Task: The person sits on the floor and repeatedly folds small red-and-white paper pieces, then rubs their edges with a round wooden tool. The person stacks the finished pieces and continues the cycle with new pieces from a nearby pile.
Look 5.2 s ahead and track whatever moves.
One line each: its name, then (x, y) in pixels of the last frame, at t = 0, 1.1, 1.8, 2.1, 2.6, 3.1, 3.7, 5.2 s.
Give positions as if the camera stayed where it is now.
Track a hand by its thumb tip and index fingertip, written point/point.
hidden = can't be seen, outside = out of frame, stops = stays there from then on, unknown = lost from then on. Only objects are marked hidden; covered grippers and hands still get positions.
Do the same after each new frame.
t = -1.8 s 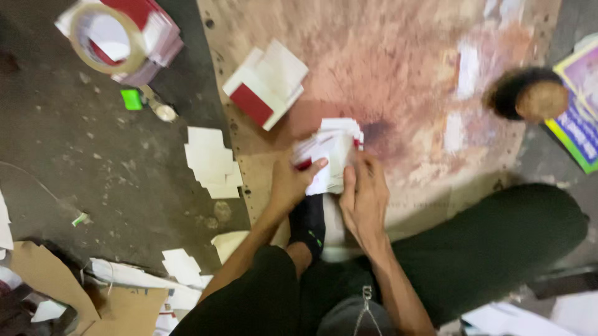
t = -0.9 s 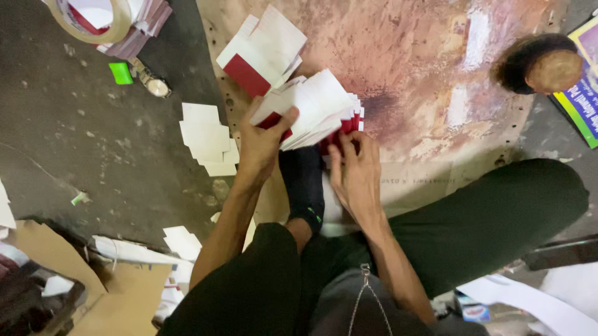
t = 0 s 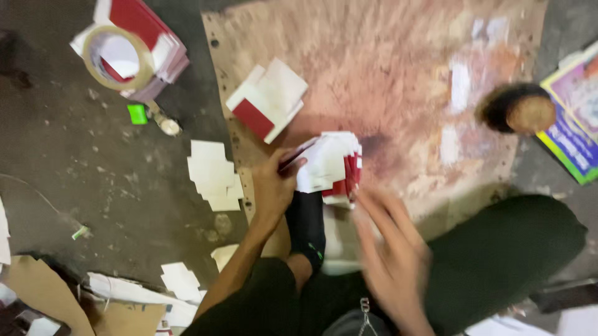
bundle of red-and-white paper pieces: (316, 163) (314, 156) (329, 174) (331, 164) (329, 166) (326, 161) (314, 150) (336, 172)
left hand: (302, 145)/(292, 135) (305, 157)/(302, 153) (321, 160)/(310, 155) (322, 152)/(309, 144) (321, 157)/(308, 145) (311, 158)/(307, 150) (316, 162)/(305, 157) (340, 176)/(322, 147)
right hand: (361, 213)/(360, 189) (344, 192)/(350, 175) (343, 186)/(347, 169) (346, 182)/(353, 164) (350, 176)/(358, 160) (337, 189)/(347, 169) (336, 195)/(345, 176) (356, 182)/(357, 170)

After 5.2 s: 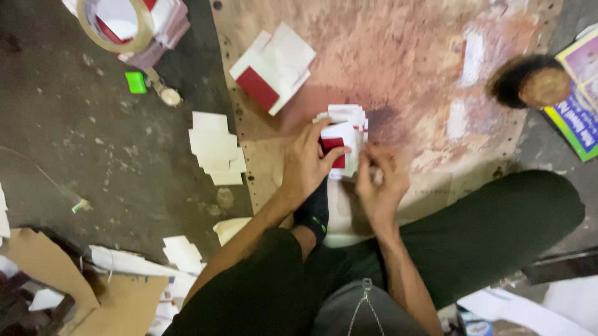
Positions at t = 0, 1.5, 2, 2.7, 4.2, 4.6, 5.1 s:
bundle of red-and-white paper pieces: (272, 68) (251, 74) (270, 111) (312, 138) (324, 159) (306, 124) (312, 130)
left hand: (342, 153)/(325, 124) (274, 109)/(267, 93) (289, 122)/(286, 106) (306, 153)/(307, 134) (293, 144)/(288, 129) (296, 150)/(293, 128) (295, 151)/(293, 130)
right hand: (359, 160)/(360, 147) (292, 77)/(310, 55) (324, 121)/(327, 107) (335, 146)/(344, 133) (344, 171)/(348, 152) (343, 178)/(345, 167) (341, 172)/(346, 159)

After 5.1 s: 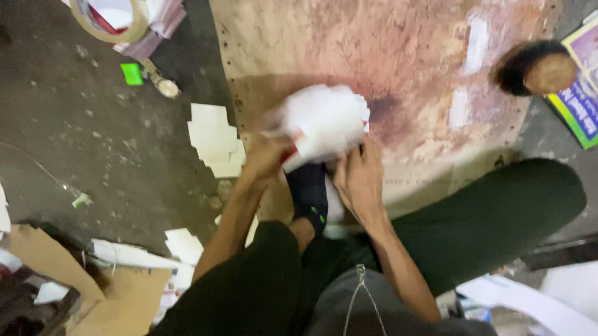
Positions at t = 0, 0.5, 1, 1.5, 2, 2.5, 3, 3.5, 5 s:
bundle of red-and-white paper pieces: (316, 124) (322, 138) (321, 150) (320, 150) (319, 136) (305, 126) (329, 147) (325, 145) (336, 147)
left hand: (298, 145)/(295, 124) (306, 156)/(304, 136) (314, 146)/(309, 130) (310, 143)/(306, 125) (313, 133)/(309, 111) (280, 117)/(276, 106) (316, 140)/(313, 122) (314, 136)/(307, 116) (329, 140)/(318, 126)
right hand: (344, 167)/(350, 153) (343, 157)/(353, 145) (345, 155)/(350, 137) (339, 147)/(346, 130) (330, 140)/(346, 115) (328, 172)/(335, 151) (344, 149)/(349, 133) (342, 155)/(347, 135) (347, 157)/(351, 141)

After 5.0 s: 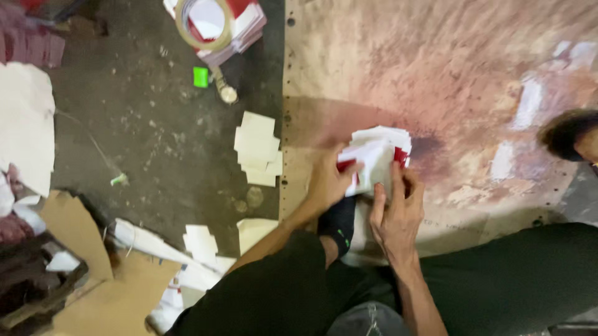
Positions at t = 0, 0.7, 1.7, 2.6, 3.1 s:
bundle of red-and-white paper pieces: (365, 166) (352, 150) (327, 129) (346, 133) (341, 143)
left hand: (359, 159)/(349, 145) (341, 151)/(338, 142) (324, 139)/(324, 133) (348, 143)/(344, 130) (337, 152)/(324, 148)
right hand: (377, 177)/(383, 162) (367, 175)/(374, 161) (361, 188)/(374, 168) (373, 182)/(378, 168) (373, 188)/(374, 171)

